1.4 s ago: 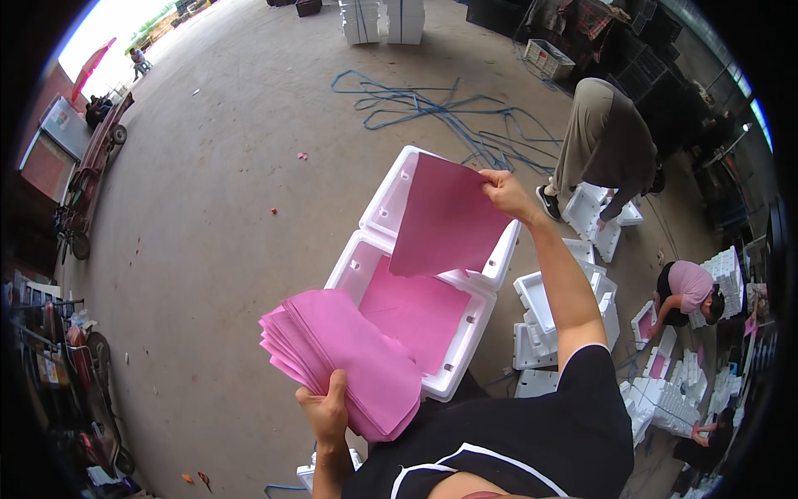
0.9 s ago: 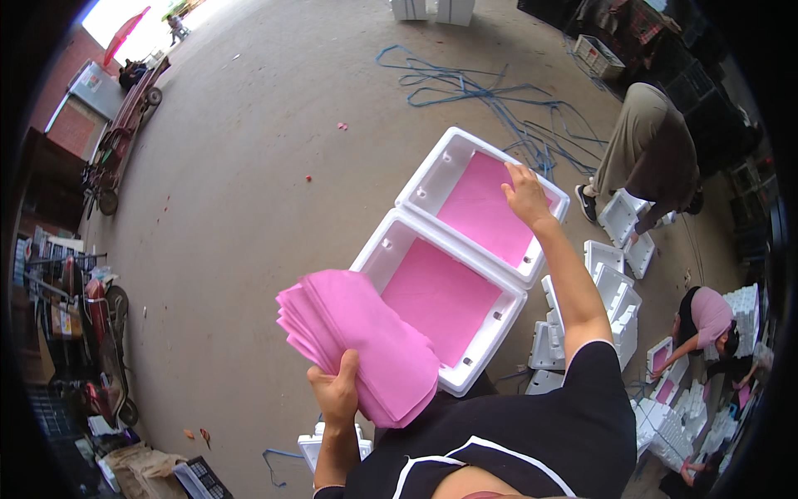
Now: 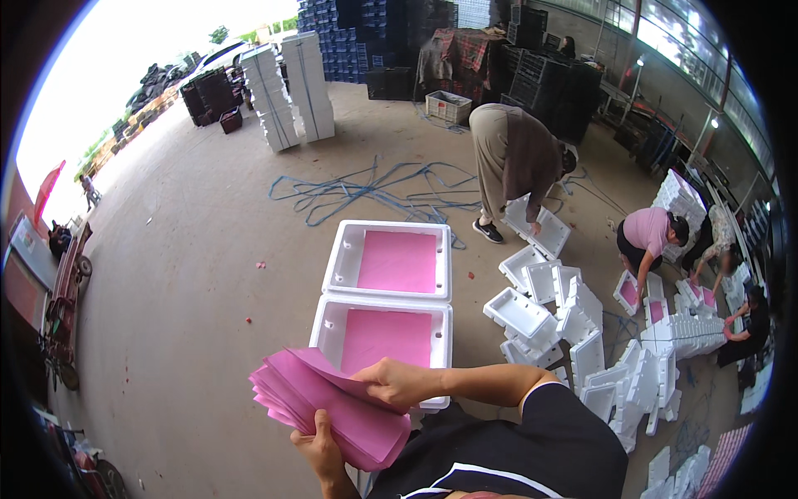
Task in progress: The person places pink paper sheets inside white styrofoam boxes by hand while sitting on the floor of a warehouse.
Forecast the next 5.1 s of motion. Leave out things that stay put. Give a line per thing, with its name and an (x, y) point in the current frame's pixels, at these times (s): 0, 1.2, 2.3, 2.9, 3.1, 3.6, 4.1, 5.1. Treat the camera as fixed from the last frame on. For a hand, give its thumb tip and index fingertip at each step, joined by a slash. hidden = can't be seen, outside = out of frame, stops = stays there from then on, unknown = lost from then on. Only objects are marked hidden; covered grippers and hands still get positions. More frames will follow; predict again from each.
stack of pink paper sheets: (327, 409) (298, 413) (282, 427) (272, 444) (277, 441) (287, 427) (289, 434) (295, 454)
pink paper sheet: (339, 377) (452, 371) (551, 316) (407, 322) (388, 340) stops
left hand: (318, 410)/(323, 408) (285, 405)/(286, 400) (257, 433)/(264, 428) (247, 451)/(253, 445) (252, 449)/(257, 443) (274, 427)/(281, 422) (276, 437)/(283, 428) (280, 464)/(278, 459)
right hand: (373, 391)/(350, 389) (472, 374)/(454, 367) (604, 329)/(590, 314) (456, 303)/(435, 302) (411, 304)/(416, 307) (324, 418)/(307, 401) (316, 440)/(300, 415) (417, 222)/(409, 222)

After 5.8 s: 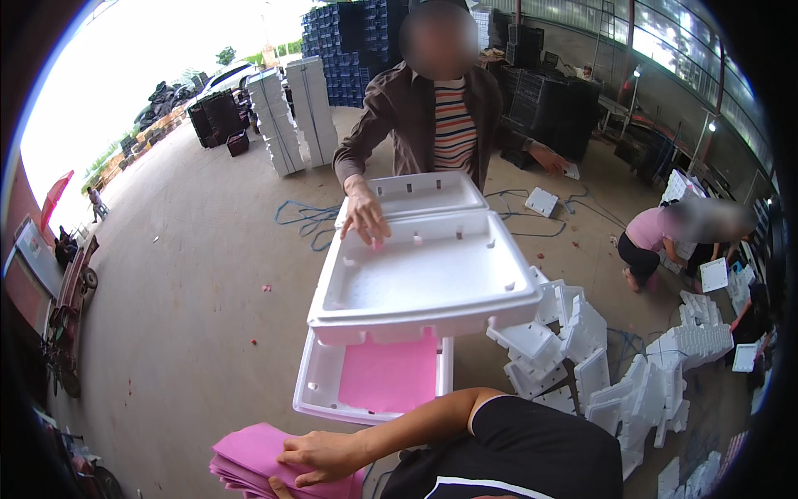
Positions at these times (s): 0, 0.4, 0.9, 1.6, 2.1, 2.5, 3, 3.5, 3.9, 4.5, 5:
stack of pink paper sheets: (272, 464) (253, 486) (255, 485) (284, 485) (277, 473) (270, 469) (293, 460) (286, 472) (292, 464) (296, 476) (290, 470)
pink paper sheet: hidden hidden hidden (382, 345) (378, 360) stops
pink paper sheet: hidden hidden hidden hidden hidden (272, 450) (296, 375) (396, 261) (387, 257) (380, 257) (375, 259)
left hand: (273, 477)/(272, 477) (260, 494)/(265, 492) (271, 487)/(259, 479) (275, 492)/(271, 484) (268, 473)/(272, 468) (273, 465)/(276, 460) (272, 472)/(270, 466) (270, 484)/(266, 478) (277, 476)/(274, 471) (281, 487)/(282, 483) (275, 478)/(274, 474)
right hand: (304, 479)/(283, 461) outside/(272, 484) (289, 491)/(270, 477) (381, 309)/(378, 309) (310, 455)/(291, 443) (304, 478)/(282, 449) (318, 350)/(303, 355) (412, 229)/(403, 231) (396, 226)/(391, 228) (385, 243)/(382, 235) (395, 358)/(382, 345)

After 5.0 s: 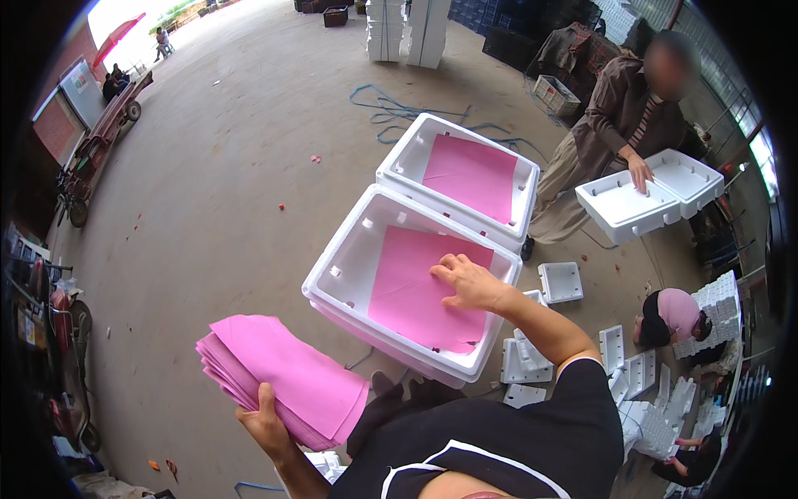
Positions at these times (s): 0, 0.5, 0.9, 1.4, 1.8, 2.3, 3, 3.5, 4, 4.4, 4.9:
stack of pink paper sheets: (284, 378) (275, 381) (275, 384) (264, 397) (260, 396) (255, 391) (268, 401) (281, 397) (258, 379) (307, 343) (283, 397)
pink paper sheet: (430, 287) (430, 293) (421, 287) (390, 330) hidden hidden hidden hidden hidden hidden hidden
pink paper sheet: hidden hidden hidden (289, 364) (283, 372) (298, 383) (437, 255) (428, 277) stops
pink paper sheet: hidden hidden hidden hidden hidden hidden hidden hidden hidden (316, 329) (512, 117)
left hand: (264, 384)/(263, 375) (256, 385)/(256, 374) (257, 388)/(259, 380) (267, 395)/(271, 387) (278, 398)/(274, 392) (280, 398)/(270, 387) (263, 407)/(251, 387) (272, 396)/(273, 386) (268, 390)/(261, 373) (278, 369)/(264, 351) (273, 419)/(250, 405)
right hand: (444, 293)/(437, 272) (440, 284)/(441, 280) (439, 274)/(440, 273) (309, 419)/(293, 373) (295, 406)/(275, 389) (301, 404)/(283, 386) (467, 242)/(461, 241) (317, 402)/(303, 376) (283, 414)/(284, 379) (317, 341)/(305, 338) (521, 95)/(509, 89)

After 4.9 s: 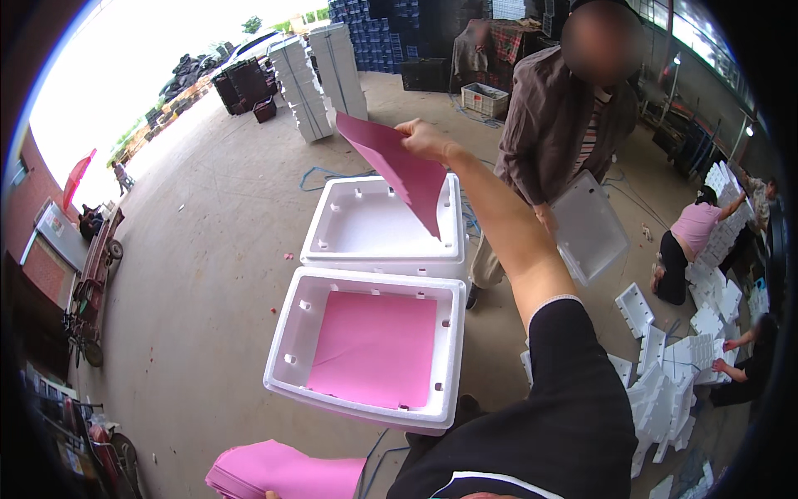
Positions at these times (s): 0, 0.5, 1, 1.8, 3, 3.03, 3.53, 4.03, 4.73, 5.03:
stack of pink paper sheets: (287, 475) (324, 469) (304, 456) (271, 430) (287, 469) (286, 471) (281, 486) outside outside (299, 496)
pink paper sheet: (401, 168) (394, 231) (403, 226) (403, 226) (403, 226) (403, 226) hidden hidden hidden hidden
pink paper sheet: hidden hidden hidden hidden hidden hidden hidden outside (363, 339) (325, 388)
left hand: (279, 493)/(264, 486) outside (299, 452)/(282, 444) (288, 453)/(275, 441) (283, 472)/(273, 460) (284, 471)/(273, 460) (287, 467)/(275, 454) (267, 498)/(258, 483) outside (286, 497)/(282, 487)
right hand: (398, 144)/(387, 143) (406, 205)/(400, 197) (422, 268)/(441, 267) (306, 472)/(301, 455) (322, 493)/(320, 473) (324, 493)/(322, 475) (324, 482)/(324, 475) outside/(335, 498) (371, 287)/(366, 278) (332, 418)/(314, 403)

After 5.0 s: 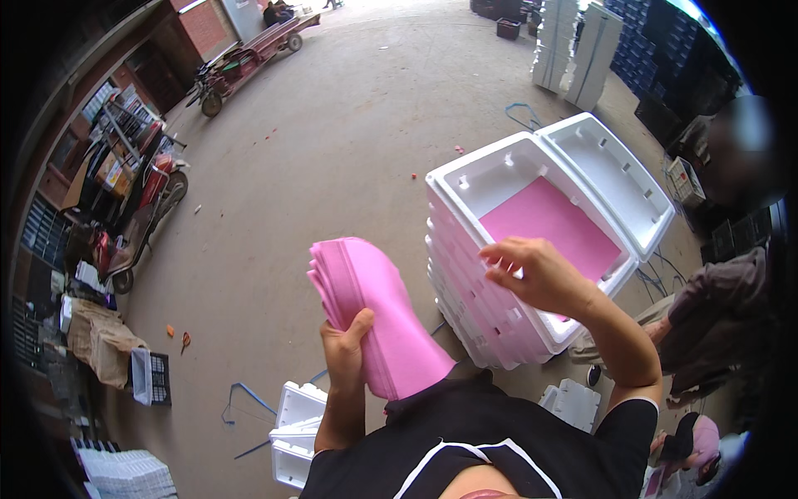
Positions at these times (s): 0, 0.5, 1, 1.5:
stack of pink paper sheets: (378, 318) (377, 308) (400, 297) (372, 331)
pink paper sheet: hidden (410, 313) (516, 207) (606, 192)
left hand: (367, 310)/(368, 299) (392, 308)/(392, 299) (377, 309)/(377, 288) (356, 334)/(339, 320)
right hand: (496, 272)/(490, 249) (414, 338)/(413, 296) (547, 185)/(529, 175) (630, 180)/(622, 170)

